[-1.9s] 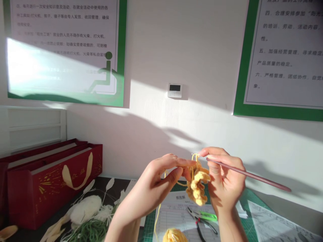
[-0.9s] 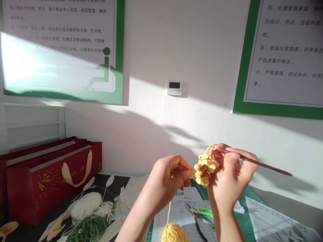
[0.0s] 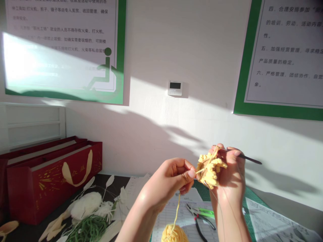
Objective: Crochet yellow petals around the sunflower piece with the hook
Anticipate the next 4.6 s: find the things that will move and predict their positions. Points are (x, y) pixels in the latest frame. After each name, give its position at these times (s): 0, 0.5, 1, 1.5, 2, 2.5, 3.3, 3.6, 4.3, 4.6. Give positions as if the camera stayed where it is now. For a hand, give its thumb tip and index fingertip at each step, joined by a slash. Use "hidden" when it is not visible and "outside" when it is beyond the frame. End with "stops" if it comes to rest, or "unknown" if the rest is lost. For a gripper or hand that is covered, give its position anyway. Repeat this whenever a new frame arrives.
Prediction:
crochet hook with dark red handle: (238, 155) (238, 155) (234, 155) (232, 153) (237, 155) (241, 156) (235, 169) (232, 170) (247, 185) (247, 186)
yellow crocheted sunflower: (210, 169) (208, 169) (209, 170) (207, 169) (206, 169) (207, 170) (186, 193) (180, 190) (194, 190) (194, 182)
left hand: (203, 169)/(195, 177) (198, 174)/(192, 183) (193, 175)/(194, 179) (192, 173)/(192, 178) (192, 171)/(189, 179) (208, 203)/(200, 201) (155, 146)/(155, 155) (159, 146)/(161, 145) (200, 168)/(192, 144) (194, 167)/(193, 149)
right hand: (236, 150)/(228, 153) (236, 150)/(228, 153) (230, 149)/(223, 153) (225, 150)/(221, 153) (230, 149)/(225, 153) (235, 151)/(230, 156) (206, 163)/(207, 162) (203, 163)/(202, 163) (209, 165)/(212, 163) (210, 166)/(216, 163)

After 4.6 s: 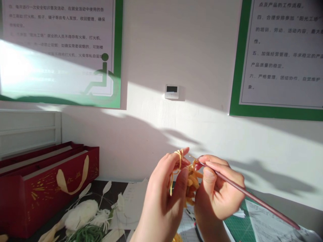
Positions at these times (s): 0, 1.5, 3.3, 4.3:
crochet hook with dark red handle: (240, 189) (239, 185) (203, 159) (221, 189)
yellow crocheted sunflower: (190, 187) (181, 190) (173, 190) (174, 203)
left hand: (190, 172)/(188, 153) (187, 169)/(182, 146) (186, 163)/(178, 156) (183, 173)/(168, 174)
right hand: (205, 170)/(210, 166) (208, 168)/(209, 167) (195, 159)/(191, 161) (194, 175)/(195, 175)

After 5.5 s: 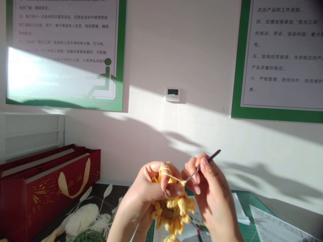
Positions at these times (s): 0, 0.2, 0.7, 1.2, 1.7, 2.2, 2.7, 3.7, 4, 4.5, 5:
crochet hook with dark red handle: (202, 166) (194, 165) (208, 164) (215, 165) (236, 187) (217, 212) (233, 198) (203, 203) (231, 197) (197, 165) (203, 205)
yellow crocheted sunflower: (172, 209) (167, 193) (168, 196) (167, 196) (166, 196) (168, 201) (167, 198) (168, 198) (164, 190) stops
left hand: (189, 190)/(163, 192) (186, 178)/(168, 181) (187, 173)/(172, 151) (184, 172)/(169, 149) (183, 174)/(168, 150) (183, 174)/(171, 149) (183, 172)/(168, 150) (186, 174)/(166, 148) (178, 167)/(159, 143) (184, 172)/(167, 145) (183, 169)/(163, 148)
right hand: (202, 159)/(199, 177) (185, 165)/(187, 171) (197, 165)/(196, 167) (202, 166)/(203, 167) (202, 181)/(205, 180) (199, 193)/(193, 190) (203, 185)/(202, 184) (189, 181)/(186, 184) (199, 180)/(199, 179) (192, 160)/(191, 169) (185, 179)/(184, 185)

